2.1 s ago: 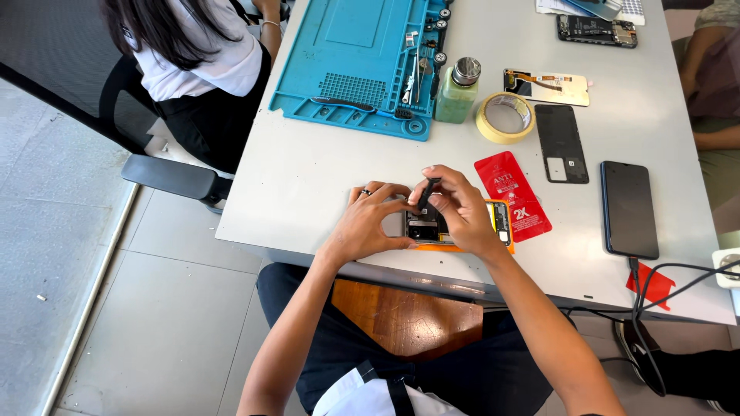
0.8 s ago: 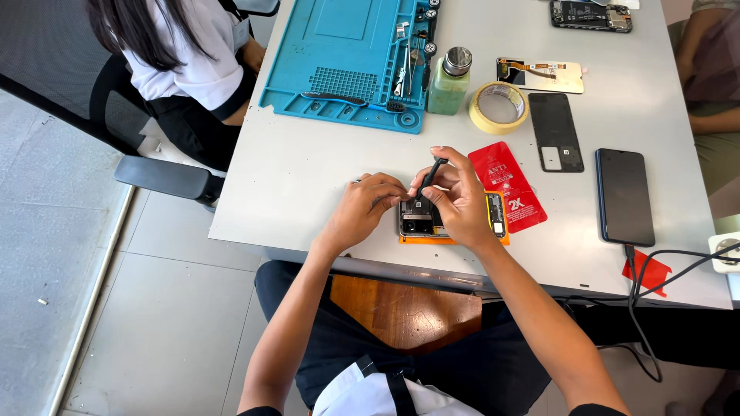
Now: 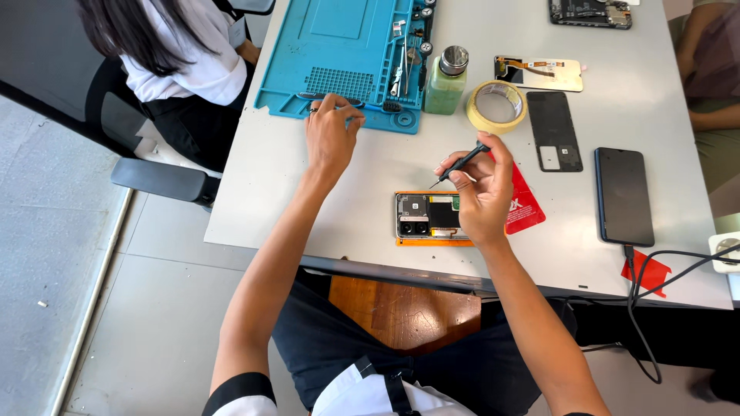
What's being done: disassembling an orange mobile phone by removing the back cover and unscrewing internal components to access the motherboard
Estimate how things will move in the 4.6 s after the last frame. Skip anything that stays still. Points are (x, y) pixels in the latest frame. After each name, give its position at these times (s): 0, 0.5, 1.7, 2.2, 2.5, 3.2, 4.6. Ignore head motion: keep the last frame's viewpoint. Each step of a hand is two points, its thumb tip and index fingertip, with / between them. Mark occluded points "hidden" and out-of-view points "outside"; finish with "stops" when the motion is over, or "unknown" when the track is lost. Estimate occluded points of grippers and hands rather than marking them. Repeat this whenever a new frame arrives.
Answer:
black precision screwdriver: (460, 163) (464, 163) (485, 173) (432, 207) hidden hidden hidden
left hand: (361, 121)/(362, 121) (396, 163)/(401, 154) (396, 239)/(433, 212) (392, 246)/(421, 214) (395, 251)/(417, 218) (408, 248)/(414, 221) (410, 246)/(416, 216)
right hand: (456, 167)/(483, 133) (454, 168)/(489, 130) (475, 175)/(513, 142) (422, 215)/(448, 178) (400, 239)/(410, 220) (414, 222)/(415, 222) (421, 226)/(427, 222)

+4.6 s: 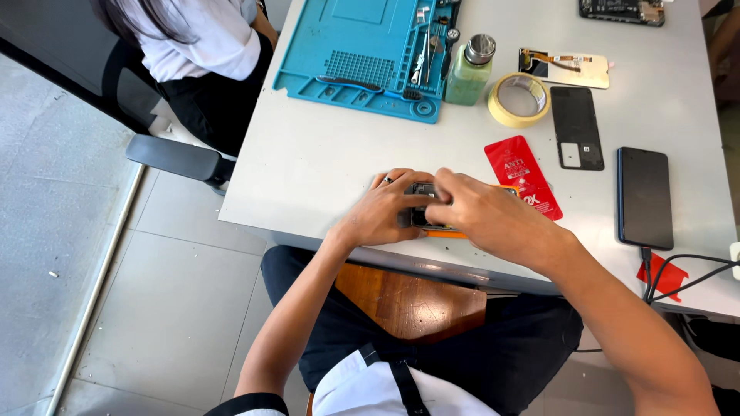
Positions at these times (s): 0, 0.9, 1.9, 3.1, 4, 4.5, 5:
black precision screwdriver: hidden hidden hidden hidden hidden (453, 204) (455, 174)
left hand: (425, 237)/(433, 207) (424, 236)/(440, 208) (425, 239)/(437, 210) (428, 235)/(440, 209) (424, 234)/(439, 208) (424, 243)/(443, 194) (428, 185)/(422, 182)
right hand: (440, 217)/(446, 213) (453, 210)/(446, 221) (446, 208)/(451, 205) (449, 215)/(448, 215) (442, 218)/(440, 221) (459, 208)/(465, 203) (464, 181)/(463, 172)

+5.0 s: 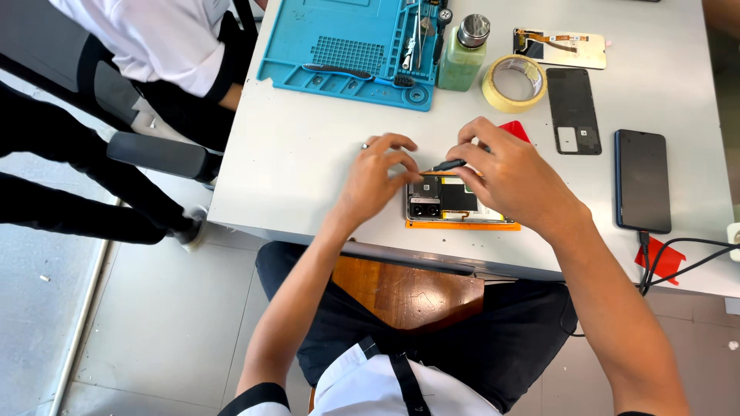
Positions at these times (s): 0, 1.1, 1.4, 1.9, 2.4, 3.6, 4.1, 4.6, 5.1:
black precision screwdriver: (449, 165) (478, 170) (471, 167) stops
opened orange phone: (461, 200) (459, 202) (455, 205) (457, 206) (460, 210) (459, 210) (459, 210) (470, 213) (468, 214)
left hand: (420, 176)/(414, 173) (416, 236)/(440, 201) (454, 206)/(444, 200) (450, 200)/(441, 196) (454, 199)/(445, 190) (463, 211)/(459, 200) (462, 206)/(455, 198) (461, 196)/(453, 196) (453, 195)/(454, 195)
right hand: (458, 173)/(457, 162) (477, 173)/(479, 173) (475, 166)/(479, 172) (475, 163)/(478, 170) (471, 166)/(477, 173) (477, 166)/(481, 171) (470, 167)/(478, 169) (474, 170)/(481, 174) (475, 171)/(482, 174)

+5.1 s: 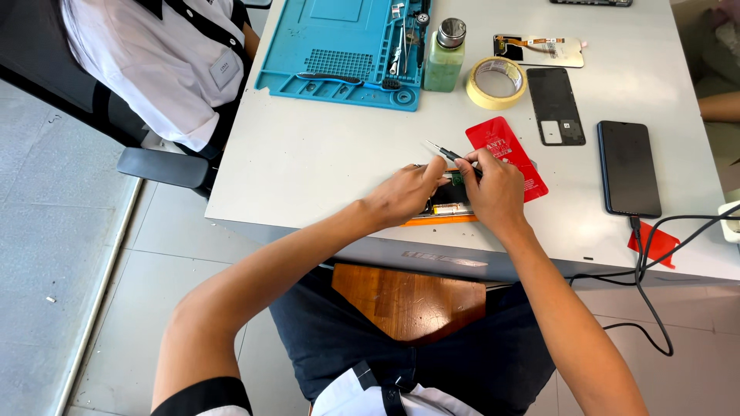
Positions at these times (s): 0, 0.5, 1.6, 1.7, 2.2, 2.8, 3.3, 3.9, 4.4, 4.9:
black precision screwdriver: (453, 157) (454, 155) (451, 153) (453, 152) (466, 144) (480, 154) (463, 164) (459, 145) (440, 162) (430, 172)
small black camera lens cover: hidden hidden (381, 175) (374, 165) (379, 163) (367, 155) stops
left hand: (437, 180)/(438, 181) (445, 175)/(440, 173) (382, 132)/(378, 135) (386, 130)/(373, 131) (386, 155)/(385, 144) (402, 226)/(384, 155) (432, 194)/(428, 193) (419, 223)/(401, 157) stops
right hand: (458, 158)/(465, 162) (456, 159)/(465, 161) (459, 154)/(464, 159) (460, 154)/(463, 158) (479, 144)/(476, 149) (488, 144)/(487, 142) (448, 172)/(483, 135) (443, 153)/(488, 113) (430, 167)/(459, 125) (418, 181)/(431, 145)

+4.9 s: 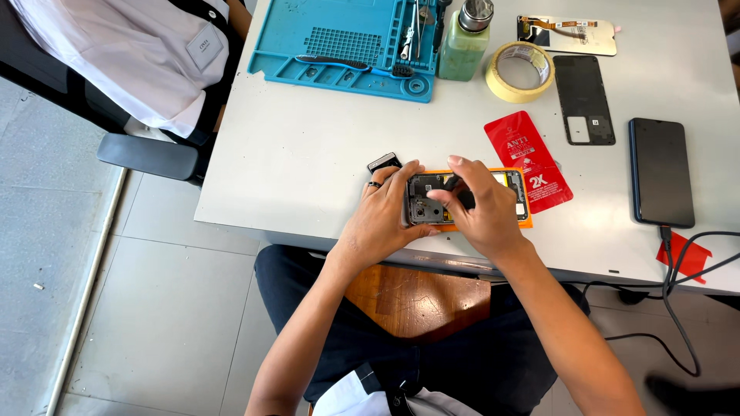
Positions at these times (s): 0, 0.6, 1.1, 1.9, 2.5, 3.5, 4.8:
black precision screwdriver: (451, 184) (463, 173) (464, 167) (464, 170) (469, 170) (486, 173) (465, 199)
left hand: (437, 234)/(418, 164) (437, 235)/(418, 164) (439, 234)/(417, 162) (433, 193)/(437, 194) (430, 195)/(438, 195) (369, 71)/(377, 86) (418, 228)/(414, 168)
right hand: (436, 192)/(454, 154) (462, 178)/(471, 144) (459, 175)/(464, 134) (454, 184)/(468, 135) (454, 186)/(480, 136) (469, 181)/(511, 131) (455, 208)/(473, 179)

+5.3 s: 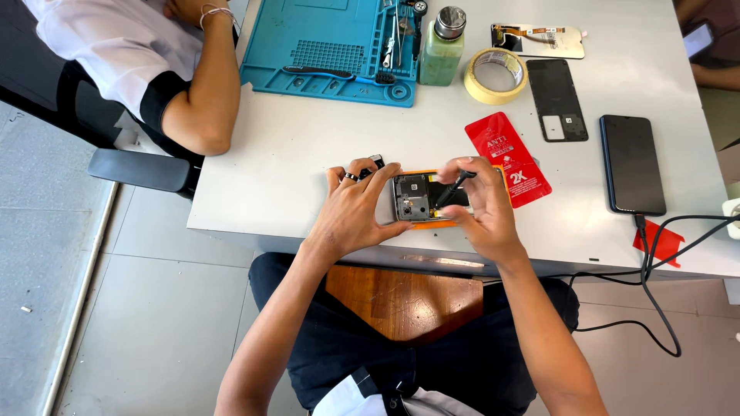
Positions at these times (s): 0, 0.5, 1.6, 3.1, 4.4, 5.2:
black precision screwdriver: (451, 190) (453, 190) (453, 185) (442, 155) (416, 179) (415, 173)
left hand: (407, 226)/(397, 168) (406, 226)/(396, 167) (407, 225)/(392, 157) (401, 153)/(393, 121) (410, 233)/(399, 173) (413, 236)/(403, 171)
right hand: (450, 205)/(461, 162) (451, 195)/(456, 161) (442, 202)/(464, 151) (424, 165)/(471, 111) (405, 189)/(414, 149) (402, 192)/(418, 143)

